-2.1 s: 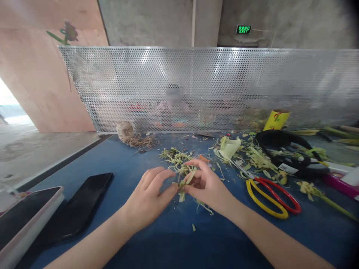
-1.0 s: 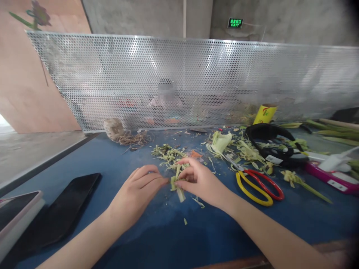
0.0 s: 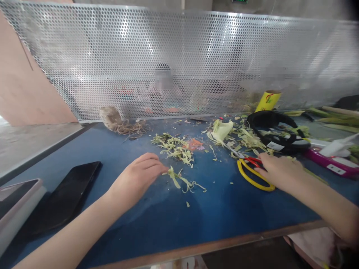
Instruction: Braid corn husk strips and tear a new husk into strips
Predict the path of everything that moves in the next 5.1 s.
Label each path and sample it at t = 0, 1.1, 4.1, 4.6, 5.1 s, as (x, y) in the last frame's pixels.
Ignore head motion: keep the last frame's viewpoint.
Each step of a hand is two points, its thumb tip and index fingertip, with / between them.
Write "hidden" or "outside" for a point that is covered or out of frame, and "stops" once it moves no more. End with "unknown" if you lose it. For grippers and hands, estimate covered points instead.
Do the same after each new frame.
scissors with red and yellow handles: (247, 165) hidden hidden hidden (216, 183)
braided corn husk piece: (175, 176) (175, 172) (173, 179) (173, 181) (168, 184)
left hand: (161, 170)/(169, 172) (159, 165)/(163, 172) (159, 167)/(165, 174) (159, 167)/(167, 174) (154, 164)/(159, 163)

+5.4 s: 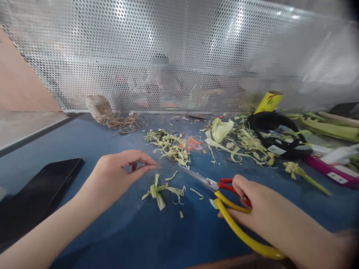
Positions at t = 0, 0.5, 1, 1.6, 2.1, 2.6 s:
scissors with red and yellow handles: (224, 194) (220, 180) (225, 181) (208, 205) (209, 206) (206, 205)
braided corn husk piece: (159, 190) (159, 190) (159, 190) (156, 189) (155, 186) (155, 184)
left hand: (150, 167)/(154, 168) (249, 136)/(246, 135) (171, 164)/(161, 151) (139, 187)/(152, 163) (139, 184)/(142, 148) (138, 183)/(129, 141)
right hand: (225, 208)/(240, 202) (219, 185)/(231, 184) (224, 189)/(242, 189) (215, 217)/(213, 202) (212, 221)/(221, 209) (210, 217)/(214, 206)

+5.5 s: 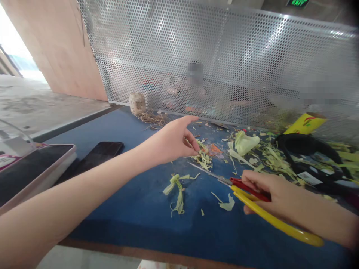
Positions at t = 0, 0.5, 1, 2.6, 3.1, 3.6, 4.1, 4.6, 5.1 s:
scissors with red and yellow handles: (244, 191) (237, 184) (224, 160) (229, 160) (229, 177) (226, 181) (225, 181) (226, 182) hidden
braided corn husk piece: (177, 182) (177, 182) (177, 184) (203, 172) (175, 127) (168, 128) (173, 134) stops
left hand: (197, 154)/(199, 118) (253, 123)/(263, 121) (183, 179)/(173, 174) (212, 173)/(204, 172) (179, 133)/(176, 135) (173, 131)/(171, 135) (178, 136)/(177, 141) stops
right hand: (242, 205)/(256, 198) (228, 189)/(249, 186) (218, 168)/(236, 164) (215, 169)/(224, 159) (215, 162)/(222, 175) (212, 184)/(223, 184) (216, 184)/(224, 187) (221, 185)/(221, 186) unknown

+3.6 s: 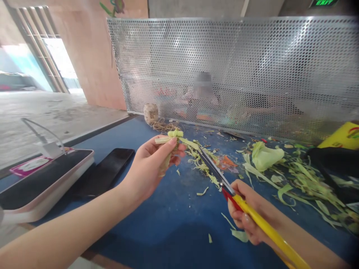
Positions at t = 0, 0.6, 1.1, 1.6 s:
braided corn husk piece: (174, 138) (179, 144) stops
left hand: (179, 142)/(178, 145) (185, 147)/(183, 152) stops
right hand: (222, 205)/(237, 206) (227, 207)/(239, 210) (232, 209)/(234, 209) unknown

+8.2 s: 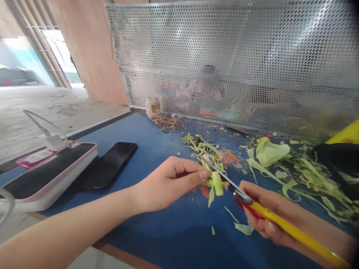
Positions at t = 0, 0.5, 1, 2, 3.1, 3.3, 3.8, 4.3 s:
scissors with red and yellow handles: (256, 208) (255, 208) (253, 207) (262, 202) (244, 174) (247, 176) (242, 177) (248, 145)
braided corn husk piece: (214, 182) (214, 185) (213, 182) (206, 184) (208, 178) (209, 180) (213, 188) (215, 161)
left hand: (209, 176)/(211, 194) (212, 178)/(215, 197) (212, 178)/(215, 194) (211, 180)/(213, 197) (222, 179)/(226, 176) (218, 182)/(221, 182) (217, 190)/(217, 194) (191, 155)/(188, 147)

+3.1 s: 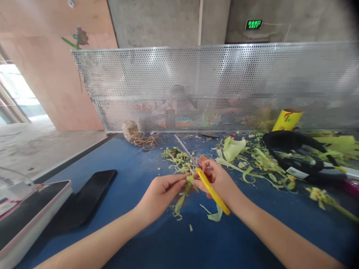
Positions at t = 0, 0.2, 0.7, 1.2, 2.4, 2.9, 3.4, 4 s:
scissors with red and yellow handles: (203, 174) (206, 175) (204, 177) (206, 150) (248, 146) (268, 139) (247, 150) (224, 168)
braided corn husk piece: (188, 185) (189, 187) (194, 193) (192, 168) stops
left hand: (187, 182)/(194, 179) (186, 186)/(191, 185) (186, 193)/(190, 196) (164, 169)/(163, 163) (187, 190)/(188, 169) (191, 179)/(195, 170) (228, 152)/(227, 142) (112, 178)/(95, 168)
right hand: (190, 183)/(205, 172) (193, 185)/(207, 173) (193, 190)/(208, 174) (197, 154)/(210, 149) (237, 149)/(255, 149) (256, 137)/(273, 140) (242, 151)/(255, 152) (220, 171)/(230, 167)

